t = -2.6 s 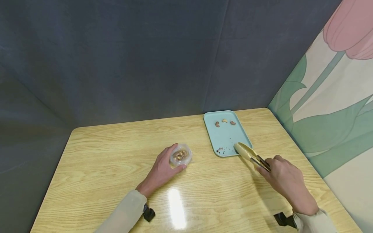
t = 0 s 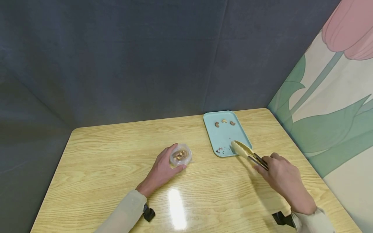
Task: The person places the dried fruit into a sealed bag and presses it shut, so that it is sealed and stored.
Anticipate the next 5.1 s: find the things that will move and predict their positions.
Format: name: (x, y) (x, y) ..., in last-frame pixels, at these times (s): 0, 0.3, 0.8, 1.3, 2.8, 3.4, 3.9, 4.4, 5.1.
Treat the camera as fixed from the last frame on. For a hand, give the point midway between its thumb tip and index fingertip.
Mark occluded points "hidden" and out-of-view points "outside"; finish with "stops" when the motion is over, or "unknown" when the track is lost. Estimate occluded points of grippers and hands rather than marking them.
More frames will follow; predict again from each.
yellow-tipped metal tongs: (250, 155) (249, 152) (243, 149) (231, 150) (204, 157) (201, 159) (203, 158) (209, 150) (224, 139)
right hand: (263, 169) (263, 166) (257, 163) (244, 162) (217, 166) (214, 166) (216, 166) (222, 159) (236, 149)

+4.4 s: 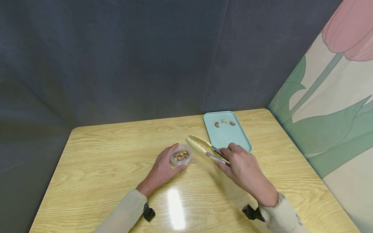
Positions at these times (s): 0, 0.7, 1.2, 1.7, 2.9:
yellow-tipped metal tongs: (209, 150) (224, 139) (229, 134) stops
right hand: (222, 159) (237, 149) (242, 146) (241, 143) (240, 143)

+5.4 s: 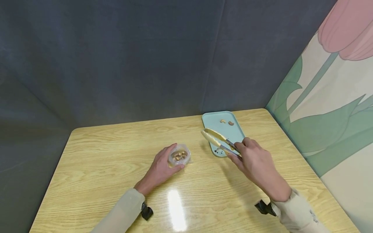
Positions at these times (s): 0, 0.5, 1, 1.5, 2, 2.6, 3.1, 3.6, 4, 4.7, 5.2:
yellow-tipped metal tongs: (223, 144) (212, 150) (202, 155) (199, 157) (199, 158) (204, 152) (216, 143) (235, 133) (242, 131) stops
curved brown cashew: (205, 131) (193, 138) (183, 144) (180, 148) hidden hidden hidden hidden hidden hidden hidden
right hand: (237, 154) (226, 158) (216, 163) (213, 164) (213, 164) (218, 160) (230, 152) (247, 142) (254, 141) (257, 141) (254, 139)

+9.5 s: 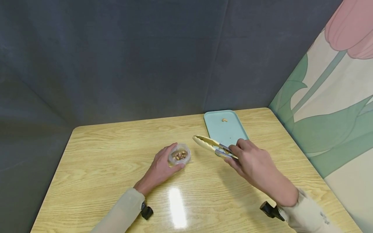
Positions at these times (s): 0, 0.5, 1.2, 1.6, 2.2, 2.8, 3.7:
yellow-tipped metal tongs: (217, 148) (203, 157) (197, 158) (197, 158) (202, 152) (219, 141) (241, 127)
right hand: (232, 156) (218, 163) (213, 165) (213, 165) (217, 158) (232, 149) (253, 137)

